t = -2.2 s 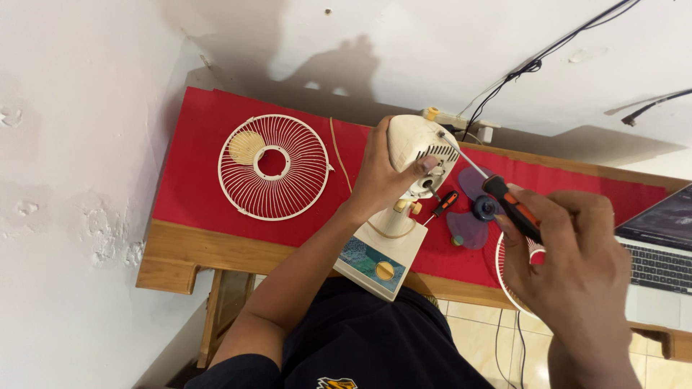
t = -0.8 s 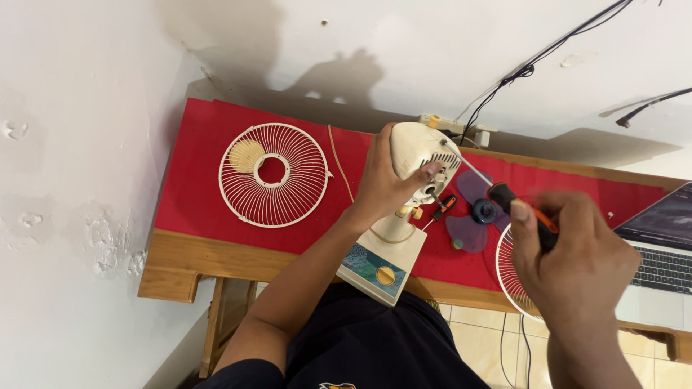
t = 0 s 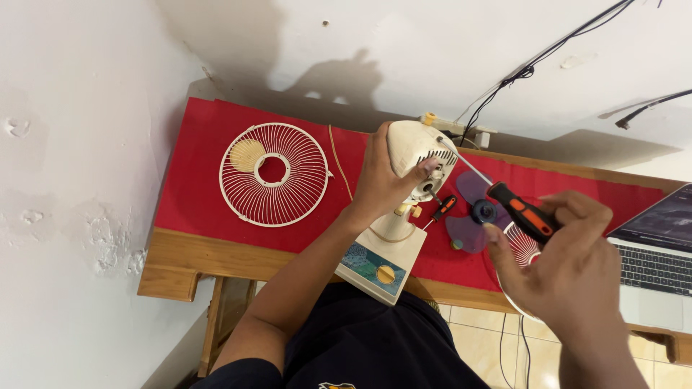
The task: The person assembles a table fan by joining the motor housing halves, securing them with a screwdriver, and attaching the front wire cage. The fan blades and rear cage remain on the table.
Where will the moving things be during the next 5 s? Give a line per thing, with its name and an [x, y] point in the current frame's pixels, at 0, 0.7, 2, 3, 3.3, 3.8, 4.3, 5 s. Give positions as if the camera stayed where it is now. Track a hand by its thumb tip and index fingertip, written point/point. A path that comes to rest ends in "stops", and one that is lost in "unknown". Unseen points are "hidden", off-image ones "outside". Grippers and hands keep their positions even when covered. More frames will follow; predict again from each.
long screwdriver with black and orange handle: [498, 191] [503, 200] [491, 203] [505, 200] stops
left hand: [436, 167]/[400, 124] [441, 172]/[402, 124] [442, 175]/[401, 127] stops
right hand: [499, 224]/[554, 205] [524, 211]/[548, 194] [502, 233]/[514, 207] [503, 223]/[513, 217] [515, 207]/[492, 225] [505, 212]/[531, 221] [511, 210]/[518, 223] [517, 197]/[507, 226]

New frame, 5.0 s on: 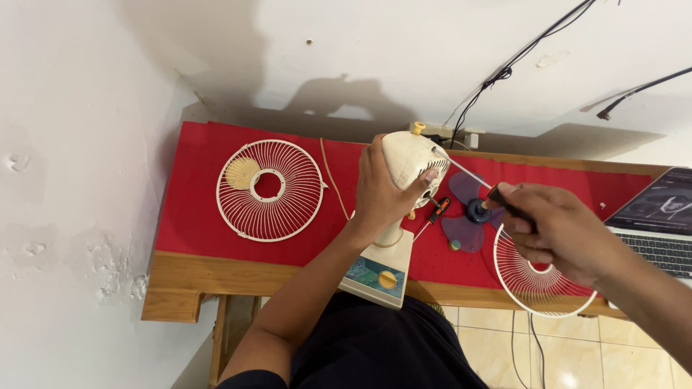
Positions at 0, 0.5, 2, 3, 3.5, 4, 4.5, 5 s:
cream table fan body with motor housing and base: [397, 217] [396, 217] [397, 219] [394, 210] [376, 202] [367, 216] [360, 214] [360, 214]
long screwdriver with black and orange handle: [493, 191] [495, 199] [490, 198] [550, 221] [488, 256] [482, 248] [491, 264] [490, 259]
left hand: [435, 176]/[385, 134] [437, 180]/[387, 135] [437, 181]/[387, 135] [418, 177]/[374, 134] [342, 179]/[348, 138] [302, 156]/[337, 143] [313, 152]/[344, 142] [326, 152]/[355, 144]
right hand: [506, 189]/[499, 218] [487, 207]/[507, 214] [489, 197]/[490, 204] [574, 217]/[519, 217] [471, 258]/[485, 256] [473, 249]/[480, 250] [469, 269]/[475, 262] [473, 257]/[468, 251]

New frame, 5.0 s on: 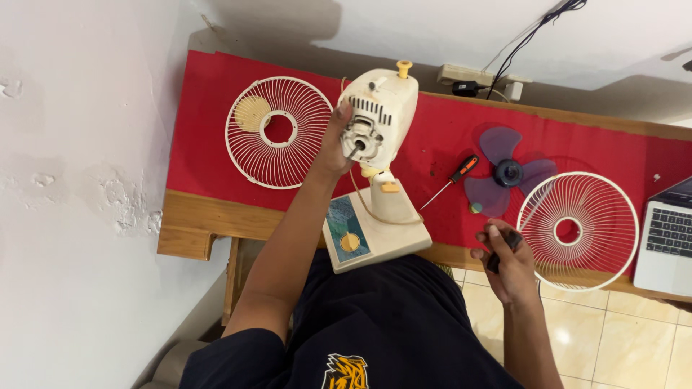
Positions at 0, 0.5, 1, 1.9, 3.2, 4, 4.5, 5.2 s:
cream table fan body with motor housing and base: [377, 173] [385, 157] [391, 155] [393, 164] [417, 167] [396, 178] [387, 177] [386, 178]
long screwdriver with black and orange handle: [514, 234] [472, 186] [484, 154] [485, 165] [479, 108] [469, 143] [461, 175] [445, 167]
left hand: [345, 98]/[381, 91] [412, 97]/[364, 53] [421, 120]/[368, 69] [404, 148]/[375, 85] [396, 105]/[407, 110] [371, 136]/[395, 125] [401, 143]/[404, 131] [411, 144]/[403, 113]
right hand: [495, 230]/[490, 223] [445, 193]/[443, 189] [475, 157]/[466, 150] [467, 168]/[458, 165] [452, 107]/[447, 102] [444, 140]/[436, 141] [425, 180]/[430, 174] [411, 173]/[418, 172]

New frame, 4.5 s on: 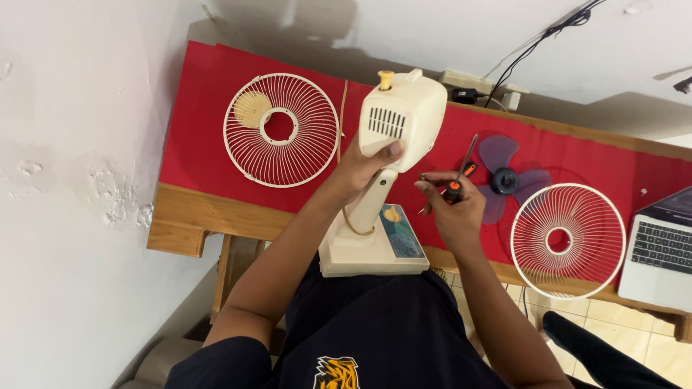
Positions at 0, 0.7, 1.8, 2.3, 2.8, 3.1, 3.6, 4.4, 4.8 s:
long screwdriver with black and orange handle: [457, 179] [442, 172] [455, 177] [471, 209] [459, 206] [460, 206] [463, 209] [453, 207] [454, 192]
left hand: [399, 145]/[402, 134] [410, 147]/[402, 115] [419, 149]/[406, 114] [411, 144]/[401, 112] [413, 143]/[400, 111] [415, 143]/[404, 111] [423, 146]/[406, 110] [431, 148]/[417, 109] [418, 140]/[412, 122]
right hand: [421, 184]/[427, 178] [407, 176]/[414, 175] [429, 184]/[429, 176] [475, 224]/[485, 207] [462, 218]/[467, 201] [464, 218]/[467, 200] [466, 223]/[469, 207] [453, 221]/[461, 210] [466, 211]/[481, 194]

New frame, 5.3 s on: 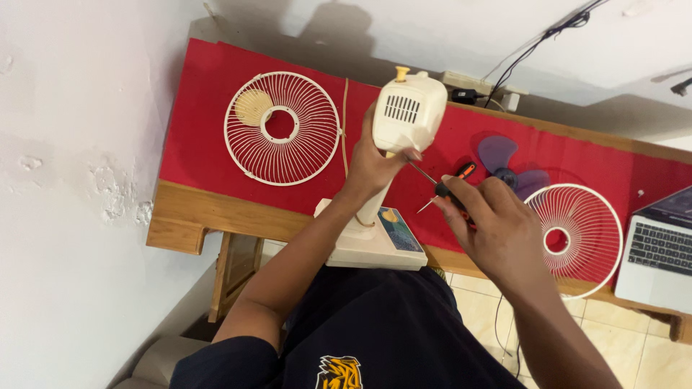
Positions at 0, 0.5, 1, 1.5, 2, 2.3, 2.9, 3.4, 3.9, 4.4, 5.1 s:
cream table fan body with motor housing and base: [384, 171] [376, 170] [373, 182] stops
long screwdriver with black and orange handle: [440, 187] [418, 161] [410, 159] [404, 158] [400, 149] [401, 153] [399, 149] [400, 149] [409, 150] [407, 151] [401, 150]
left hand: [421, 153]/[385, 101] [405, 138]/[372, 105] [395, 151]/[359, 125] [389, 187]/[373, 125] [396, 203]/[382, 124] stops
right hand: [438, 205]/[452, 181] [426, 169]/[430, 157] [405, 165]/[409, 149] [405, 165]/[407, 139] [411, 155]/[407, 127] [413, 149]/[403, 128] [413, 153]/[406, 128] [412, 147]/[406, 128] [403, 155]/[416, 136] [410, 155]/[412, 132] [409, 161]/[410, 141]

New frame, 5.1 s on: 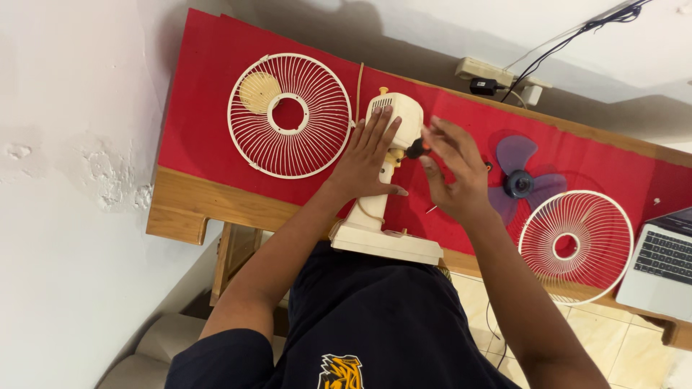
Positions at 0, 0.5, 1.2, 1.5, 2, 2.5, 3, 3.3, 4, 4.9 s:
left hand: [408, 196]/[396, 118] [408, 197]/[396, 119] [408, 195]/[395, 116] [408, 196]/[395, 118] [407, 197]/[395, 118] [408, 196]/[395, 118] [408, 195]/[395, 116] [408, 195]/[395, 117] [406, 196]/[396, 114] [324, 227]/[356, 232]
right hand: [424, 160]/[428, 140] [416, 151]/[436, 145] [420, 153]/[437, 138] [418, 146]/[435, 142] [411, 155]/[429, 146] [424, 152]/[439, 154] [419, 148]/[437, 142] [420, 146]/[437, 143] [421, 149]/[432, 143] [412, 149]/[443, 136]

